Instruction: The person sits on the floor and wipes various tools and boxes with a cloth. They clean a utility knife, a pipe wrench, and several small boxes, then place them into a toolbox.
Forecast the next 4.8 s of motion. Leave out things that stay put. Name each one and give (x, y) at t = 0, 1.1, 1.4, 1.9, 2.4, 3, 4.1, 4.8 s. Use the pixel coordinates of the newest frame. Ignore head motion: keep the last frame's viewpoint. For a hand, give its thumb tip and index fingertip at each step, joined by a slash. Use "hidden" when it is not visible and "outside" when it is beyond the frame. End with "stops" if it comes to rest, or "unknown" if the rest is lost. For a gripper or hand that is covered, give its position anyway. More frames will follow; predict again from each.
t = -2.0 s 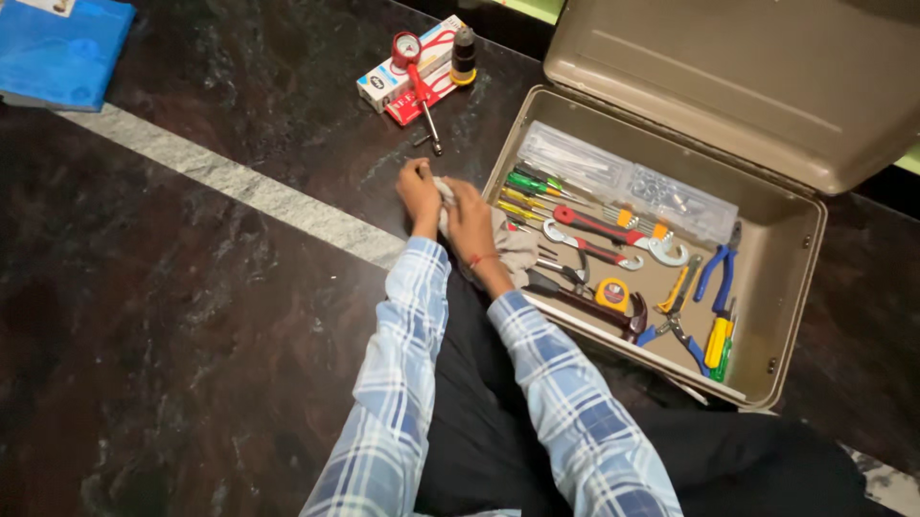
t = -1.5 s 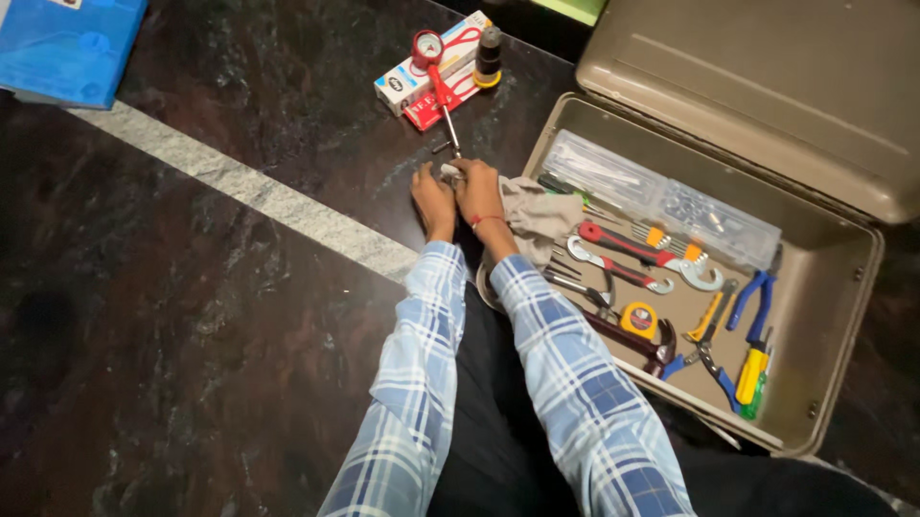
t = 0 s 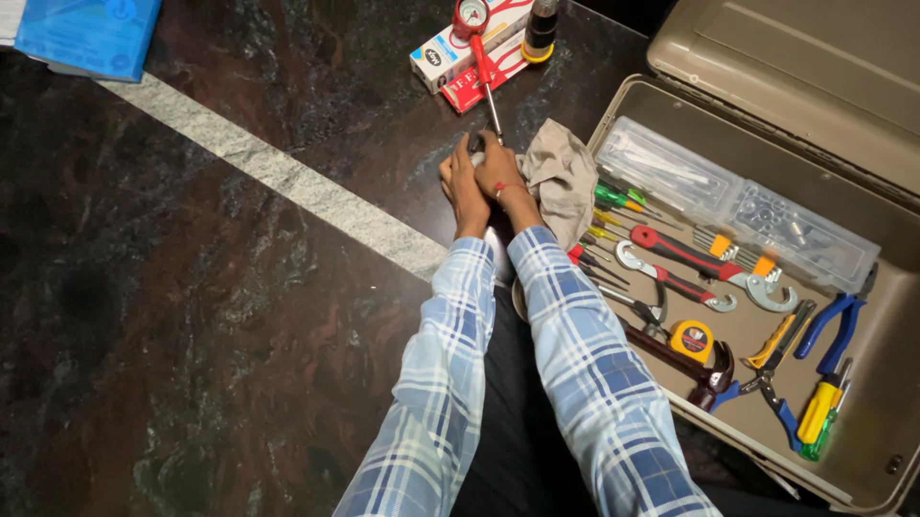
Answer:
beige cleaning cloth: (558, 178) (578, 193) (616, 230) (638, 306) (646, 371) (645, 402) (657, 418) (630, 390)
left hand: (482, 163)/(466, 135) (491, 149)/(495, 131) (565, 229)/(565, 221) (638, 328)/(638, 329) (649, 379)/(644, 382) (686, 439)/(680, 433) (660, 417)/(662, 418) (682, 431)/(672, 429)
right hand: (479, 157)/(480, 128) (508, 157)/(512, 138) (588, 250)/(608, 227) (656, 349)/(650, 347) (654, 402)/(627, 401) (696, 444)/(696, 422) (744, 434)/(743, 424) (688, 420)/(687, 409)

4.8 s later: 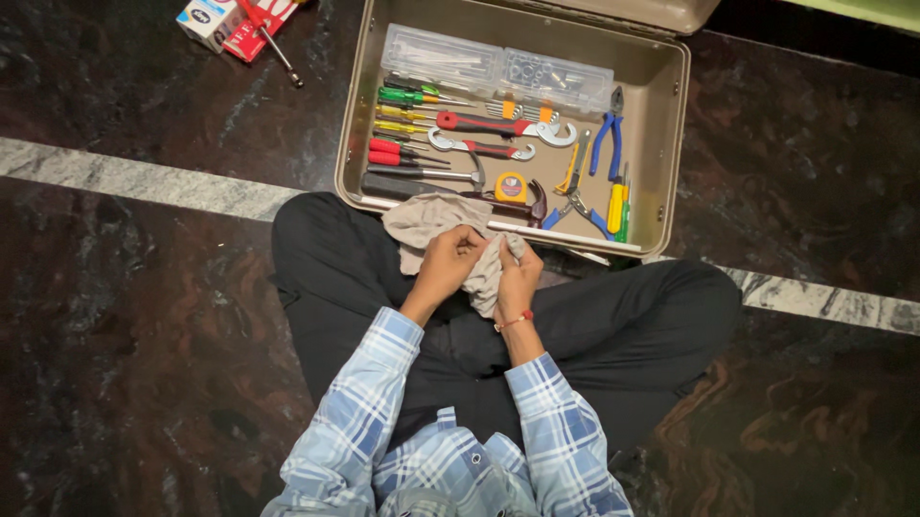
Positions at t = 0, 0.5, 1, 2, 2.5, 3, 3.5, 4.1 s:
beige cleaning cloth: (453, 237) (453, 227) (453, 213) (450, 172) (389, 211) (299, 237) (283, 128) (287, 131)
small metal bit: (469, 248) (467, 227) (431, 163) hidden hidden hidden hidden hidden
left hand: (488, 244)/(483, 248) (471, 229)/(468, 230) (421, 163)/(421, 156) (406, 136)/(395, 107) (351, 145)/(342, 126) (219, 169)/(234, 155) (247, 65)/(238, 54) (248, 68)/(229, 54)
right hand: (500, 242)/(497, 235) (490, 231)/(493, 224) (451, 159)/(458, 157) (435, 123)/(443, 107) (375, 142)/(370, 131) (257, 160)/(257, 149) (246, 58)/(247, 19) (248, 58)/(237, 28)

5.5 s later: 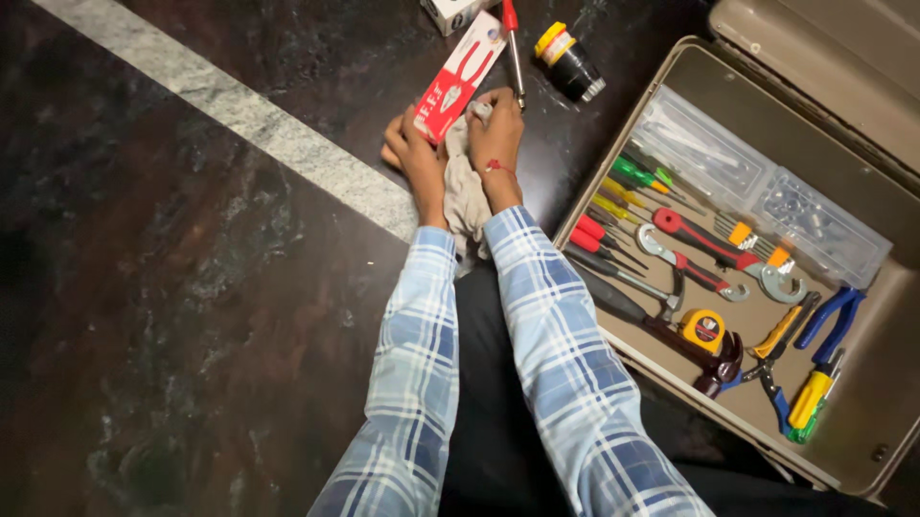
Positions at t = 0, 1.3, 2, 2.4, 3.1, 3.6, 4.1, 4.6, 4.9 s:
beige cleaning cloth: (463, 187) outside outside outside outside outside outside outside outside
red and white pliers box: (460, 78) (627, 285) (887, 443) outside outside outside outside outside outside
left hand: (442, 141)/(413, 104) (522, 380)/(580, 355) (709, 489)/(744, 460) outside outside outside outside outside outside
right hand: (473, 108)/(484, 96) (751, 509)/(781, 499) outside outside outside outside outside outside outside

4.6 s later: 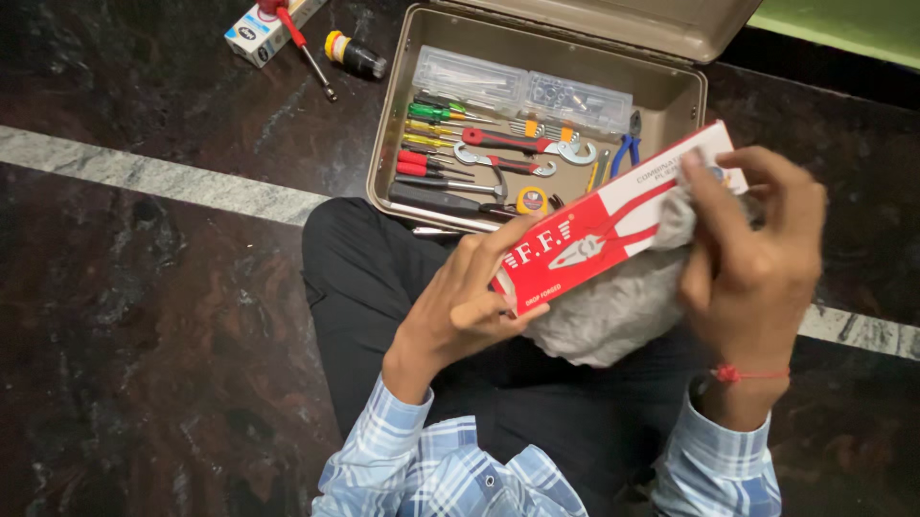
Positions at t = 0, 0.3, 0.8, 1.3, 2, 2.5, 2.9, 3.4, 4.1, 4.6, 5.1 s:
beige cleaning cloth: (615, 304) (644, 263) (670, 269) (594, 283) (623, 265) (608, 252) (569, 278) (478, 373) (491, 371) stops
red and white pliers box: (618, 218) (621, 211) (655, 205) (636, 202) (603, 217) (574, 226) (547, 203) (568, 226) (512, 294) (519, 336) (511, 326)
left hand: (544, 308)/(492, 309) (535, 298)/(493, 300) (514, 294)/(496, 238) (501, 277)/(553, 250) (493, 276)/(538, 251) (456, 268)/(505, 251) (444, 264)/(496, 250) (485, 289)/(486, 235) (537, 333)/(503, 237) (508, 336)/(545, 257) (490, 321)/(543, 319)
right hand: (708, 222)/(685, 165) (559, 293)/(538, 271) (587, 282)/(576, 280) (672, 203)/(678, 190) (737, 175)/(736, 136) (702, 210)/(696, 167) (629, 244)/(631, 214) (498, 467)/(482, 424) (524, 327)/(530, 293) (538, 303)/(533, 275) (540, 319)/(537, 302)

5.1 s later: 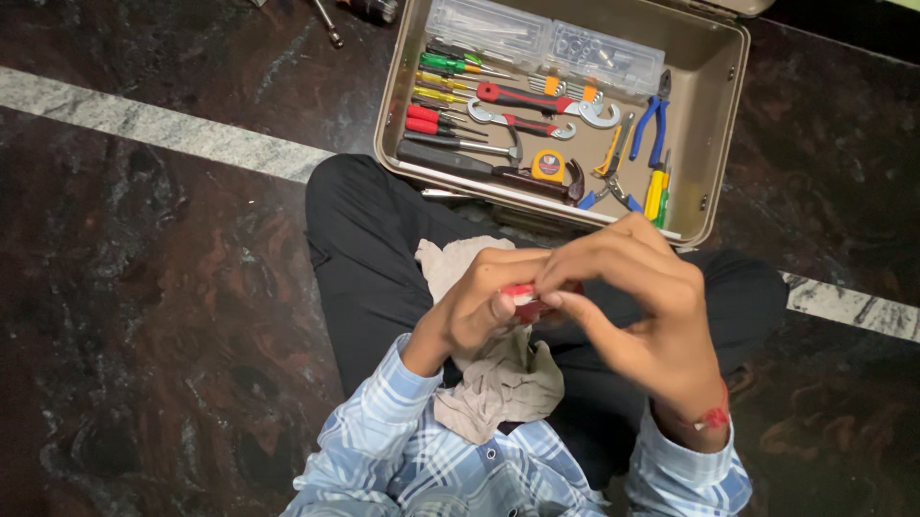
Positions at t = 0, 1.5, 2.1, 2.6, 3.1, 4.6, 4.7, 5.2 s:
red and white pliers box: (523, 302) (594, 122) (530, 27) (516, 21) (507, 17) (516, 15) stops
red tire pressure gauge: (325, 20) (325, 20) (325, 20) (325, 20) (325, 20) (325, 20) outside outside
left hand: (501, 297)/(557, 291) (488, 136)/(487, 116) (472, 55)/(459, 21) (474, 47)/(450, 12) (475, 47)/(441, 19) (286, 10)/(306, 5) (278, 9)/(300, 4) outside
right hand: (557, 297)/(555, 279) (671, 126)/(677, 126) (589, 50)/(595, 50) (571, 45)/(577, 41) (555, 49)/(567, 29) (302, 9)/outside (303, 11)/outside (302, 2)/outside

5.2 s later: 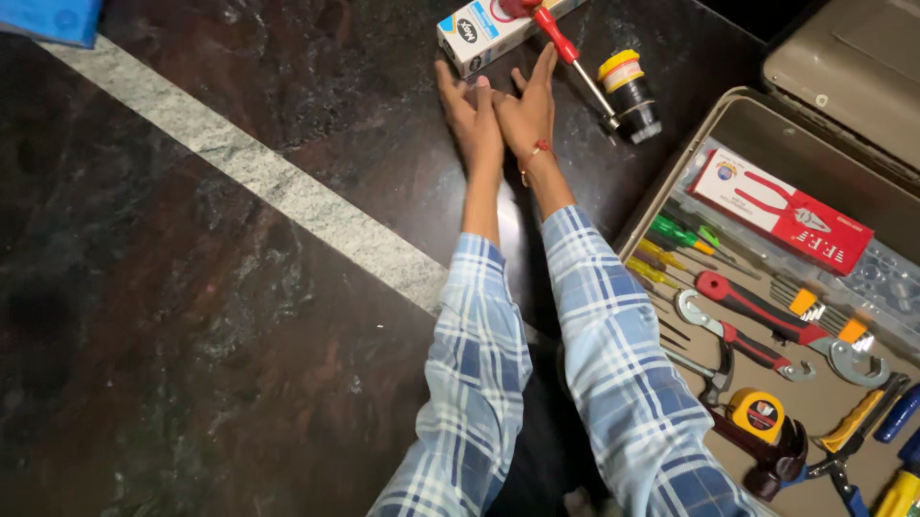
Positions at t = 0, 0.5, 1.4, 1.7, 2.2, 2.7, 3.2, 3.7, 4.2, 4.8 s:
beige cleaning cloth: (579, 504) (579, 504) (579, 504) (579, 504) (579, 504) (579, 504) (579, 504) (579, 504) (579, 504) outside
white pressure gauge box: (503, 23) (486, 25) (489, 73) (488, 87) (480, 132) (491, 189) (719, 361) outside outside outside
red tire pressure gauge: (561, 43) (565, 44) (565, 44) (553, 62) (613, 45) stops
left hand: (483, 79)/(440, 59) (482, 55)/(429, 13) (500, 139)/(452, 114) (489, 165)/(441, 145) (473, 213)/(428, 188) (441, 264)/(410, 224) (508, 310)/(505, 256) (789, 483)/(795, 455) (753, 435)/(804, 451) (684, 385)/(767, 372)
right hand: (488, 91)/(558, 37) (488, 77)/(544, 15) (505, 101)/(512, 46) (509, 111)/(518, 49) (511, 107)/(525, 52) (517, 104)/(533, 92) (772, 234)/(795, 215) outside outside outside

